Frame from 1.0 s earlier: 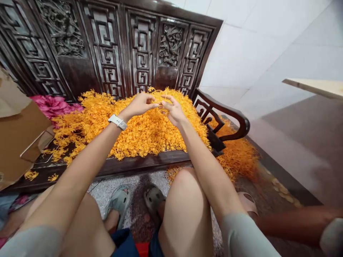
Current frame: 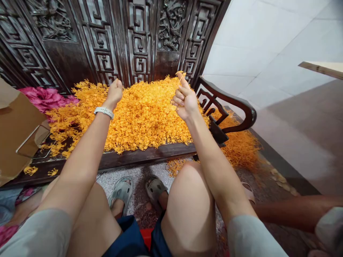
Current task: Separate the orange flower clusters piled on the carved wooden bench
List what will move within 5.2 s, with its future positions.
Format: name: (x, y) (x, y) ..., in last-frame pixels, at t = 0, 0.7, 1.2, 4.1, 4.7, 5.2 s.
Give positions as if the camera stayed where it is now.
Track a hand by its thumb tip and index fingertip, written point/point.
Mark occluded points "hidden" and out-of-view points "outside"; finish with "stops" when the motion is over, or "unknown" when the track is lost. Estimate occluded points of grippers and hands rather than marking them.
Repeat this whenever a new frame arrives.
orange flower sprig: (121, 87) (167, 93) (148, 81) (126, 78) (146, 95) (134, 87)
left hand: (126, 78)/(125, 84) (169, 87)/(165, 97) (154, 80)/(152, 89) (122, 65)/(122, 78) (147, 88)/(145, 93) (136, 86)/(134, 93)
right hand: (181, 83)/(176, 75) (169, 94)/(170, 92) (150, 99)/(146, 103) (163, 86)/(169, 86) (157, 94)/(162, 96) (154, 94)/(154, 94)

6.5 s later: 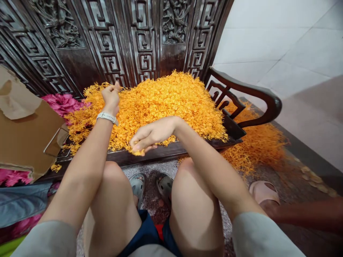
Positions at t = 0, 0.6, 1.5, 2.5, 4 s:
orange flower sprig: (111, 86) (151, 96) (114, 90) (119, 90) (129, 97)
left hand: (120, 76)/(118, 91) (155, 85)/(149, 95) (116, 79)/(116, 92) (122, 84)/(122, 89) (131, 91)/(128, 91)
right hand: (137, 158)/(147, 155) (151, 97)/(152, 94) (143, 159)/(141, 159) (148, 141)/(153, 139) (158, 81)/(142, 97)

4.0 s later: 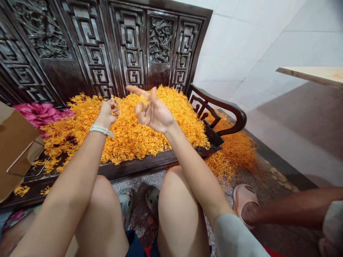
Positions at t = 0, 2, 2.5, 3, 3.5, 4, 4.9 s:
orange flower sprig: (115, 107) (99, 105) (101, 103) (103, 101) (122, 106) (121, 106) (118, 107)
left hand: (117, 102)/(114, 101) (102, 100)/(104, 98) unknown
right hand: (142, 96)/(128, 109) (132, 97)/(131, 104) (110, 117)/(123, 125) (140, 89)/(130, 102) (122, 108)/(132, 115) (129, 90)/(123, 103) (114, 114)/(126, 122)

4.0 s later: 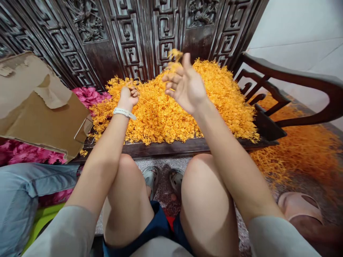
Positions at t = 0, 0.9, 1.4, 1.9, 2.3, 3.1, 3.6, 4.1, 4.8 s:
orange flower sprig: (156, 88) (153, 89) (165, 97) (143, 84) (161, 92) (168, 95) (164, 95) (166, 91) (175, 96)
right hand: (172, 64)/(162, 83) (151, 96)/(162, 105) (162, 93)/(168, 101) (172, 66)/(166, 86) (162, 91)/(164, 101) (175, 90)/(178, 90) (165, 102)/(170, 109) (163, 100)/(170, 110) (181, 90)/(182, 91)

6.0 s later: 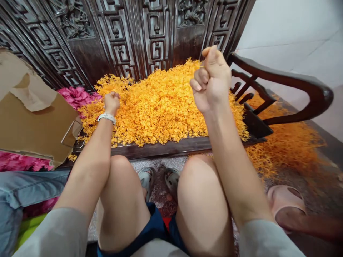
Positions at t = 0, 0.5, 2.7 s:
orange flower sprig: (149, 87) (139, 83) (158, 90)
right hand: (208, 45)/(196, 55) (159, 96)/(168, 75) (166, 84)/(160, 91)

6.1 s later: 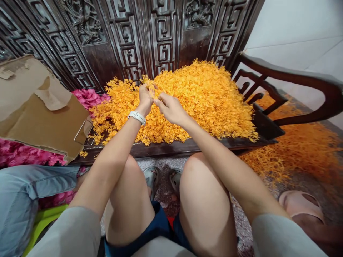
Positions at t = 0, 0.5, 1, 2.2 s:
orange flower sprig: (150, 86) (157, 95) (145, 82) (148, 74)
right hand: (152, 103)/(159, 106) (162, 150)/(175, 149) (167, 94)/(172, 94) (170, 86)/(175, 94)

